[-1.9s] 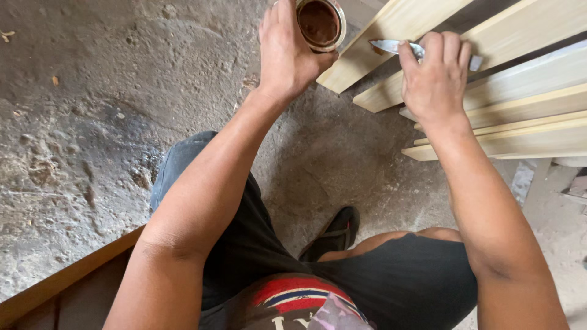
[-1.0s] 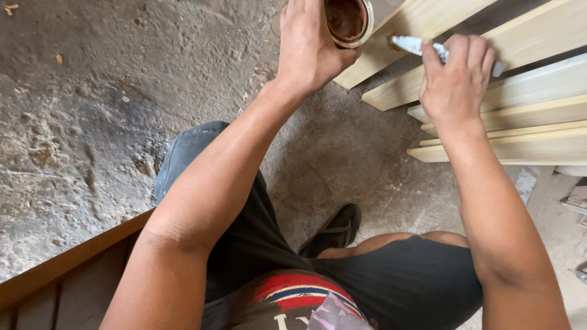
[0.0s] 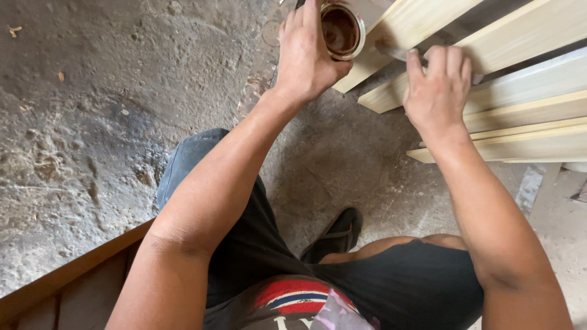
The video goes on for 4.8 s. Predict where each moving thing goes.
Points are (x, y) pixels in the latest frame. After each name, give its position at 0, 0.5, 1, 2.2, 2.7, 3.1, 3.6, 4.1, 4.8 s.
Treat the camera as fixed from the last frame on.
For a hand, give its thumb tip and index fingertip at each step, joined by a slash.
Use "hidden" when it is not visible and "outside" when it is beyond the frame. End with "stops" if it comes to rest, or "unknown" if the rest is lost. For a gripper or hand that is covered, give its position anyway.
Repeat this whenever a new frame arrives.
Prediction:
small yellow can of brown wood filler: (340, 31) (343, 37) (345, 42) (385, 75) (431, 123) (441, 125) (444, 119) (473, 92) (440, 87)
metal putty knife with dark grip: (417, 60) (475, 32) (540, 17) outside outside outside outside outside outside
left hand: (342, 59)/outside (347, 68)/(334, 3) (347, 70)/(338, 8) (380, 104)/(393, 42) (423, 140)/(439, 99) (432, 144)/(446, 98) (435, 139)/(451, 91) (470, 125)/(479, 58) (430, 116)/(450, 55)
right hand: (421, 67)/(416, 54) (472, 46)/(476, 29) (533, 42)/(532, 12) (547, 89)/(569, 80) outside outside outside outside outside

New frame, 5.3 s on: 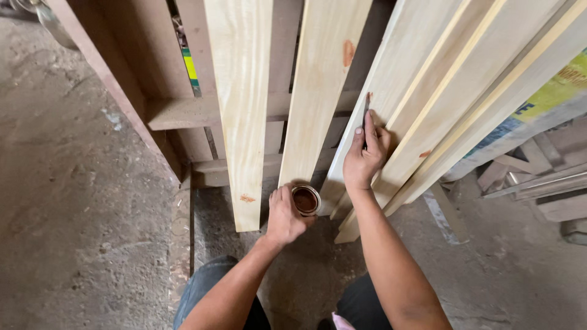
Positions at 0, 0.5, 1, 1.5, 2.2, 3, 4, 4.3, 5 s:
small yellow can of brown wood filler: (305, 201) (306, 205) (305, 214) stops
metal putty knife with dark grip: (365, 119) (373, 126) (359, 176) (351, 179) (354, 191) (342, 191) stops
left hand: (309, 216)/(298, 183) (311, 221)/(296, 188) (307, 230)/(295, 195) (312, 230)/(297, 197) (311, 233)/(295, 198) stops
right hand: (360, 131)/(368, 113) (368, 141)/(376, 125) (353, 186)/(359, 174) (345, 187)/(352, 176) (353, 201)/(351, 197) (345, 212)/(348, 189) stops

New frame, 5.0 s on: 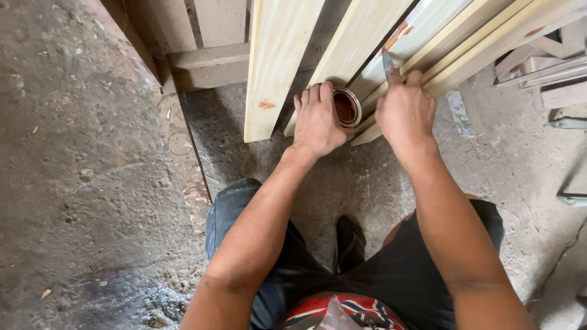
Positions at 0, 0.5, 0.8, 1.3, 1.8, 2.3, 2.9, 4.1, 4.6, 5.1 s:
metal putty knife with dark grip: (391, 68) (413, 44) (406, 47) (417, 32) (427, 23) (396, 71) (387, 105) (470, 53) (483, 52) (368, 105)
right hand: (398, 98)/(404, 64) (408, 85)/(420, 52) (405, 88)/(413, 57) (411, 75)/(428, 40) (419, 65)/(434, 34) (404, 89)/(404, 66) (403, 128)/(401, 128) (455, 61)/(541, 29) (477, 57)/(500, 43) (378, 113)/(375, 105)

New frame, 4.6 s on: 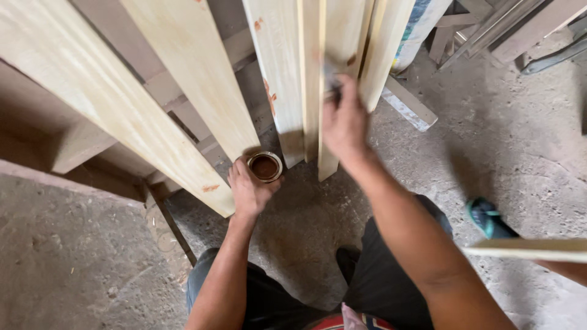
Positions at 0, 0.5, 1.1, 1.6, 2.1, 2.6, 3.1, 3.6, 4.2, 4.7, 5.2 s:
small yellow can of brown wood filler: (265, 168) (266, 167) (272, 167) (276, 180) (282, 182) (285, 182) (284, 182) (283, 181) (281, 181) (279, 178) (279, 166)
metal putty knife with dark grip: (332, 84) (275, 159) (331, 108) (336, 81) (331, 67) (335, 68) (328, 74) (332, 80) (345, 11) (338, 43) (297, 103)
left hand: (279, 180)/(248, 155) (276, 182)/(248, 151) (280, 181)/(259, 153) (289, 191)/(261, 164) (299, 194)/(269, 169) (301, 195)/(272, 170) (300, 195)/(272, 169) (299, 194)/(272, 170) (297, 195)/(266, 168) (293, 191)/(261, 166) (303, 179)/(266, 151)
right hand: (329, 91)/(340, 73) (284, 161)/(281, 155) (341, 113)/(341, 108) (337, 92)/(338, 81) (329, 86)/(339, 68) (329, 86)/(336, 71) (328, 86)/(332, 68) (328, 101)/(337, 85) (347, 35)/(354, 6) (341, 65)/(341, 44) (301, 110)/(295, 104)

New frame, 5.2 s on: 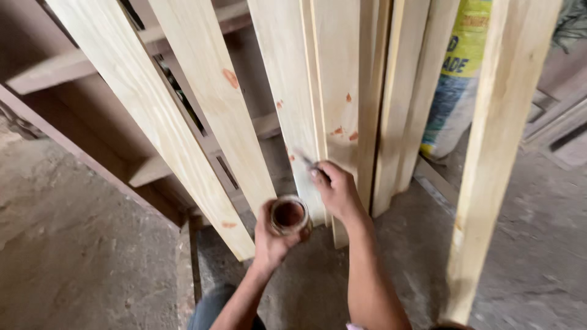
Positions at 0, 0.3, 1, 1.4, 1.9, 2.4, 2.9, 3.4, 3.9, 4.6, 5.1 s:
small yellow can of brown wood filler: (289, 216) (320, 187) (384, 159) (397, 143) (397, 145) (397, 149) (384, 163) (358, 185) (287, 208) (260, 213) (293, 231)
metal putty knife with dark grip: (313, 167) (335, 166) hidden hidden hidden hidden hidden hidden (342, 137) (185, 39) (260, 144)
long pale wooden plank: (339, 110) (339, 110) (339, 110) (400, 49) (339, 52) (321, 70) (353, 158) stops
left hand: (307, 233)/(282, 202) (335, 201)/(310, 168) (383, 71)/(341, 56) (391, 2)/(376, 17) outside (305, 4)/(294, 18) (353, 176)/(333, 157) (373, 212)/(332, 178) (304, 218)/(264, 202) (275, 225)/(240, 210) (307, 242)/(279, 221)
right hand: (314, 172)/(312, 168) (331, 173)/(329, 174) (397, 152)/(387, 165) (412, 137)/(396, 145) (413, 136)/(398, 152) (408, 138)/(397, 156) (393, 153)/(386, 166) (366, 179)/(357, 183) (345, 158)/(341, 140) (181, 45)/(190, 13) (273, 171)/(273, 149)

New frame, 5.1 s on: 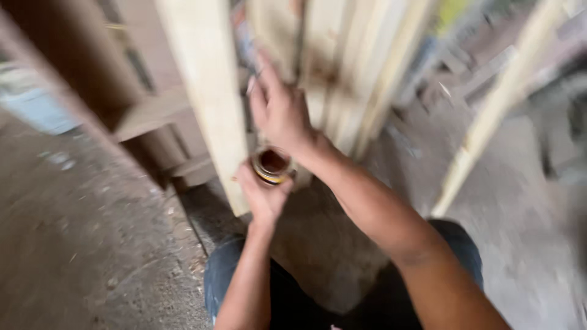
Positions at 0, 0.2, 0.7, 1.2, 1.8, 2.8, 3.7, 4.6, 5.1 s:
small yellow can of brown wood filler: (272, 165) (298, 169) (387, 181) (429, 183) (448, 200) (442, 174) (443, 172) (441, 170) (437, 169)
metal putty knife with dark grip: (248, 48) (332, 163) (503, 183) (540, 212) (486, 206) (555, 137) (545, 133) (547, 129) (536, 132)
left hand: (288, 175)/(256, 156) (311, 181)/(286, 158) (395, 200)/(377, 166) (429, 199)/(421, 162) (442, 218)/(440, 178) (446, 196)/(429, 156) (447, 194)/(428, 154) (444, 190)/(425, 154) (440, 190)/(421, 152)
right hand: (261, 85)/(265, 54) (342, 171)/(338, 152) (517, 198)/(506, 185) (563, 223)/(548, 213) (478, 212)/(481, 206) (560, 151)/(546, 130) (552, 145)/(536, 130) (560, 149)/(543, 131) (539, 145)/(526, 131)

